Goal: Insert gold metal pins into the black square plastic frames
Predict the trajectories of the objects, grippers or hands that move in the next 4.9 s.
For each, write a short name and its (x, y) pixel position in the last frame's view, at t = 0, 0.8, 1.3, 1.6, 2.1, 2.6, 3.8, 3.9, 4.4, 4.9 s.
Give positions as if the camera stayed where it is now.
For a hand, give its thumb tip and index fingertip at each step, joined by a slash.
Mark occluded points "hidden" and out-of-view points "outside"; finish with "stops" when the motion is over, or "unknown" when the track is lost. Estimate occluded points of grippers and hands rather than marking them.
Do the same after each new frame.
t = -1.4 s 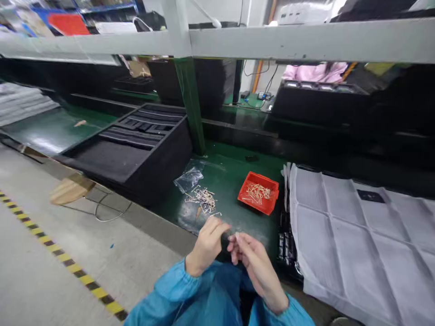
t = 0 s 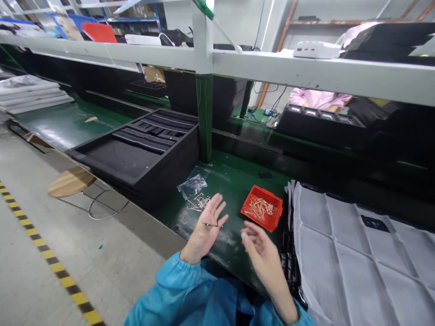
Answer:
black square plastic frame: (374, 224) (375, 219) (395, 214) (297, 266) (254, 264) (254, 260) (265, 264) (268, 266) (276, 278) (271, 288)
left hand: (203, 220)/(219, 195) (220, 222)/(228, 205) (220, 221)/(223, 208) (265, 237)/(297, 266) (250, 252)/(254, 255) (260, 261)/(262, 257) (259, 254)/(262, 261) (258, 255)/(262, 260) (263, 269)/(265, 273) (256, 288)/(269, 288)
right hand: (245, 231)/(244, 222) (384, 203)/(387, 199) (393, 197)/(401, 191) (308, 289)/(304, 288) (263, 302)/(257, 305) (265, 255)/(266, 263) (269, 268)/(270, 266) (267, 276)/(273, 265) (286, 269)/(292, 262) (280, 285)/(275, 279)

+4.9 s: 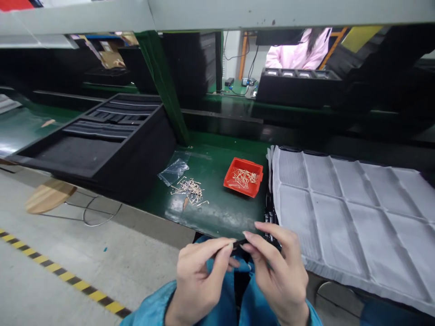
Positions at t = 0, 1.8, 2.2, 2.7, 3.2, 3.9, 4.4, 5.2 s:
black square plastic frame: (239, 244) (269, 299) outside outside outside outside outside outside
left hand: (230, 249)/(241, 245) (217, 325)/(236, 324) outside outside outside outside outside outside
right hand: (254, 241)/(246, 237) (282, 325)/(268, 324) outside outside outside outside outside (274, 319)/(266, 325)

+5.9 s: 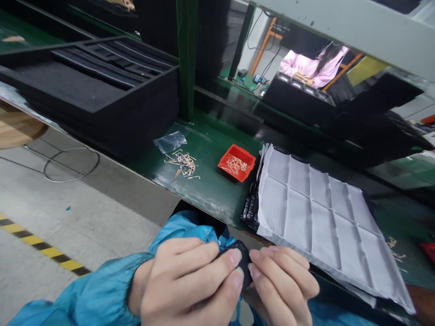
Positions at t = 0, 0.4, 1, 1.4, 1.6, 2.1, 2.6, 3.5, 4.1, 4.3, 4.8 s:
black square plastic frame: (240, 264) (252, 277) (255, 286) (259, 287) (263, 295) (262, 290) (265, 278) hidden hidden hidden hidden
black tray with white liner: (321, 213) (321, 213) (321, 213) (321, 213) (321, 213) (321, 213) (321, 213) (321, 213) (321, 213) (321, 213) (361, 212)
left hand: (233, 271)/(240, 286) (239, 284)/(244, 297) (237, 288)/(245, 297) (234, 289)/(249, 302) (230, 299)/(247, 312) (236, 290)/(253, 305) (249, 293)/(268, 292) (216, 138)/(214, 137) (198, 173)/(198, 178) (200, 171)/(200, 171) (200, 171)/(200, 168)
right hand: (251, 269)/(245, 277) (268, 286)/(274, 287) (247, 286)/(249, 291) (283, 307)/(266, 312) (299, 319)/(288, 312) (277, 308)/(269, 314) (277, 292)/(269, 285) (212, 204)/(206, 206) (214, 198)/(208, 202) (220, 207)/(216, 206) (297, 205)/(294, 206)

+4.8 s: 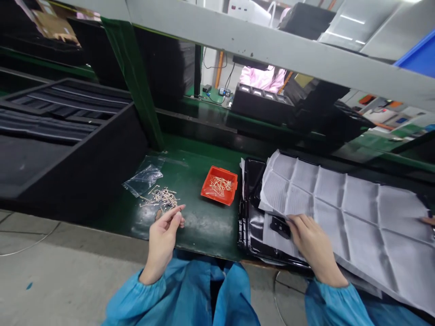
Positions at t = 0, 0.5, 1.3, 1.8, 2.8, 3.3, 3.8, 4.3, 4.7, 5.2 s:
white foam sheet: hidden (322, 222) (322, 222) (322, 222) (322, 222) (322, 222) (322, 222) (316, 219) (307, 215) (300, 209)
gold metal pin: (181, 209) (178, 212) (208, 238) (207, 232) (192, 227) (203, 220) hidden hidden hidden hidden
left hand: (183, 213)/(183, 206) (181, 213)/(181, 211) (212, 236)/(206, 235) (208, 227)/(208, 235) (174, 209)/(172, 215) (194, 217)/(198, 212) (283, 175)/(275, 171) (272, 177)/(266, 173) (264, 177)/(258, 173) (254, 172)/(248, 169)

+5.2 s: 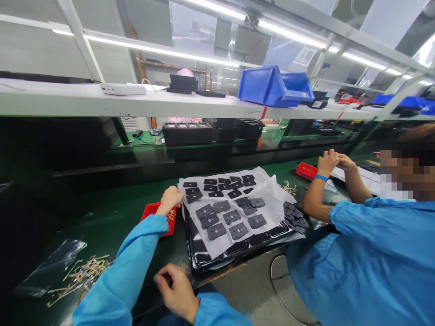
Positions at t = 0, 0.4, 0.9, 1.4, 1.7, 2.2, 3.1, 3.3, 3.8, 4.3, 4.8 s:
black square plastic frame: (216, 231) (218, 232) (190, 257) (163, 278) (160, 280) (158, 285) (167, 271) (172, 276) (163, 287) outside outside
left hand: (189, 195)/(184, 194) (220, 243)/(216, 232) (189, 253)/(191, 244) (174, 272)/(178, 268) (169, 278)/(175, 272) (158, 269)/(168, 281) (152, 264)/(162, 274) (156, 272)/(168, 279) (146, 303)/(162, 288) outside outside
right hand: (154, 278)/(154, 284) (155, 281)/(156, 270) (205, 265)/(206, 268) (173, 269)/(176, 275) (170, 272)/(173, 278) (168, 280)/(167, 283) (191, 253)/(202, 235) (171, 265)/(183, 246) (178, 283)/(165, 284) outside (167, 324)/outside

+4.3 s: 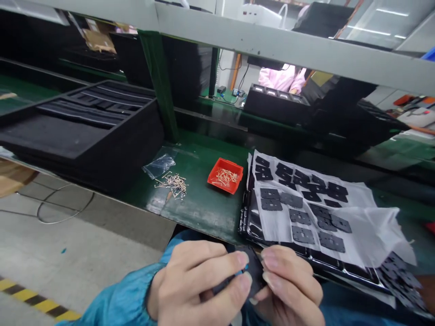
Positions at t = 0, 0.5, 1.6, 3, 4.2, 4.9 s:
black square plastic frame: (270, 195) (270, 195) (270, 195) (270, 195) (270, 193) (259, 204)
gold metal pin: hidden hidden hidden (195, 181) (278, 234) hidden
left hand: (237, 281)/(247, 293) (230, 276)/(251, 277) (192, 166)/(191, 163) (193, 170)/(195, 177) (267, 194)/(266, 187) (261, 204)/(261, 204)
right hand: (262, 278)/(262, 281) (255, 263)/(250, 284) (198, 223)/(195, 225) (197, 185)/(195, 190) (289, 232)/(281, 240) (271, 203)/(267, 208)

